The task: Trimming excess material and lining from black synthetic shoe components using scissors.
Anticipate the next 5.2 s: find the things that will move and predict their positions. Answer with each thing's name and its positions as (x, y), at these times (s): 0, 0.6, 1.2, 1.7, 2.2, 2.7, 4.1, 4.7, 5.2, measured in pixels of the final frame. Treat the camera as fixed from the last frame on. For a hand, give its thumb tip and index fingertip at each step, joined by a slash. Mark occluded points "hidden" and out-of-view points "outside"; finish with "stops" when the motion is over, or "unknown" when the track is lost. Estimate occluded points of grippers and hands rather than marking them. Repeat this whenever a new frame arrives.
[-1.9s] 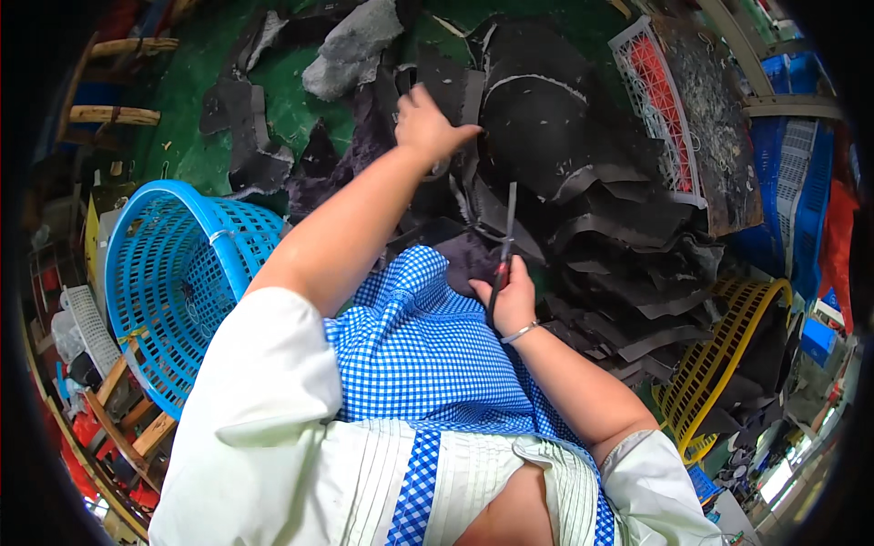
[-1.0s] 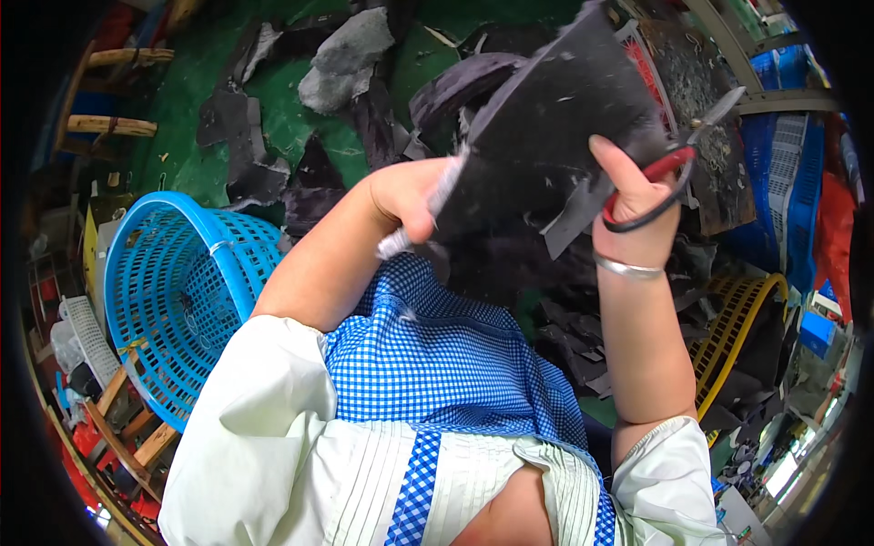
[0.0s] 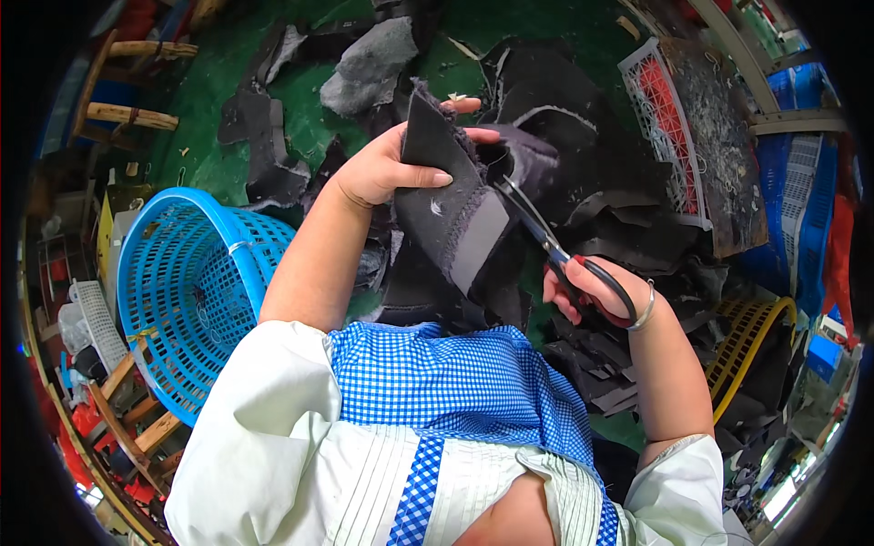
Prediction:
red and black handled scissors: (553, 250) (525, 247) (557, 206) (760, 175) (681, 233) (695, 238) (559, 260) (533, 266) (527, 255)
black fur-lined shoe piece: (444, 205) (435, 203) (503, 164) (620, 114) (603, 179) (587, 175) (570, 179) stops
black fur-lined shoe piece: hidden hidden hidden (518, 249) (449, 157) (450, 158) (423, 154) stops
left hand: (447, 188)/(479, 107) (429, 179)/(459, 90) (483, 113)/(497, 73) (505, 236)/(522, 199) (505, 220)/(522, 186) (502, 228)/(525, 199) (467, 219)/(493, 188) stops
right hand: (561, 264)/(556, 301) (537, 247)/(524, 297) (496, 247)/(521, 200) (721, 127)/(732, 133) (677, 209)/(659, 225) (695, 218)/(689, 226) (550, 259)/(545, 301) (523, 265)/(530, 305) (522, 257)/(524, 300)

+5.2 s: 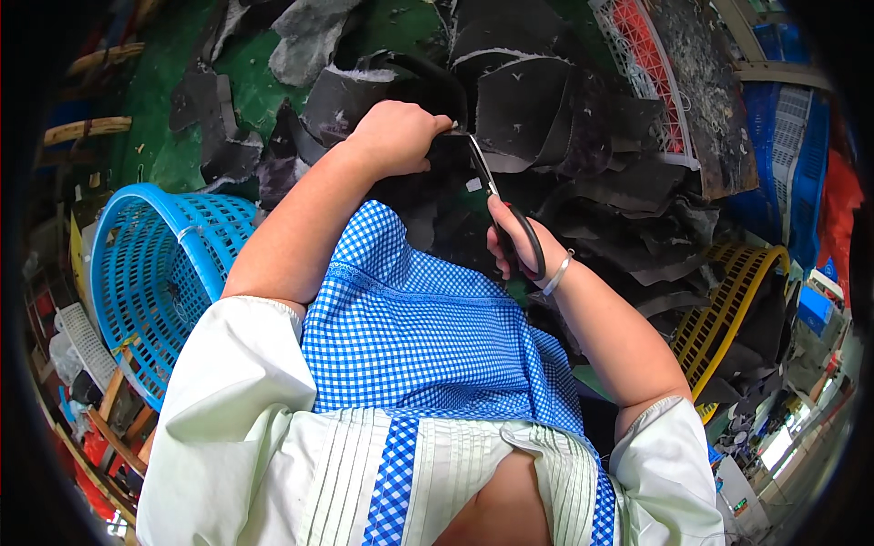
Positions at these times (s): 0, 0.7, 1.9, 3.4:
red and black handled scissors: (496, 198) (581, 138) (542, 185) (679, 139)
black fur-lined shoe piece: (362, 101) (352, 111) (559, 92) (593, 72)
black fur-lined shoe piece: hidden hidden (373, 43) (459, 141)
left hand: (420, 166)/(445, 127) (410, 171)/(423, 130) (507, 131)/(528, 97) (484, 125)/(466, 107)
right hand: (490, 200)/(497, 248) (533, 149)/(586, 158) (498, 164)/(525, 124) (664, 126)/(668, 140)

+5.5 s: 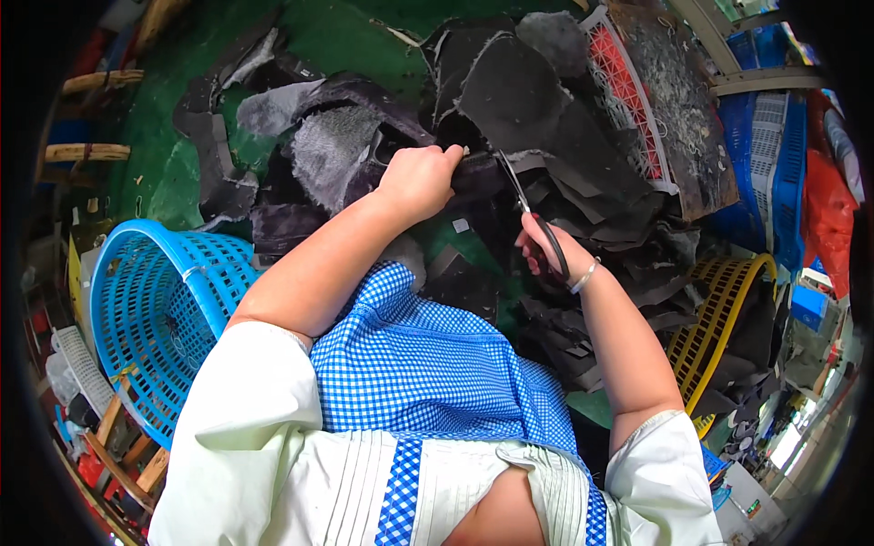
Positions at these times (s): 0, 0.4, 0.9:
red and black handled scissors: (527, 212) (531, 176) (741, 209)
black fur-lined shoe piece: (410, 150) (468, 135) (633, 119)
left hand: (447, 194)/(455, 156) (464, 172)/(468, 120) (414, 215)/(420, 159)
right hand: (522, 220)/(524, 250) (525, 176)/(497, 201) (720, 152)/(731, 110)

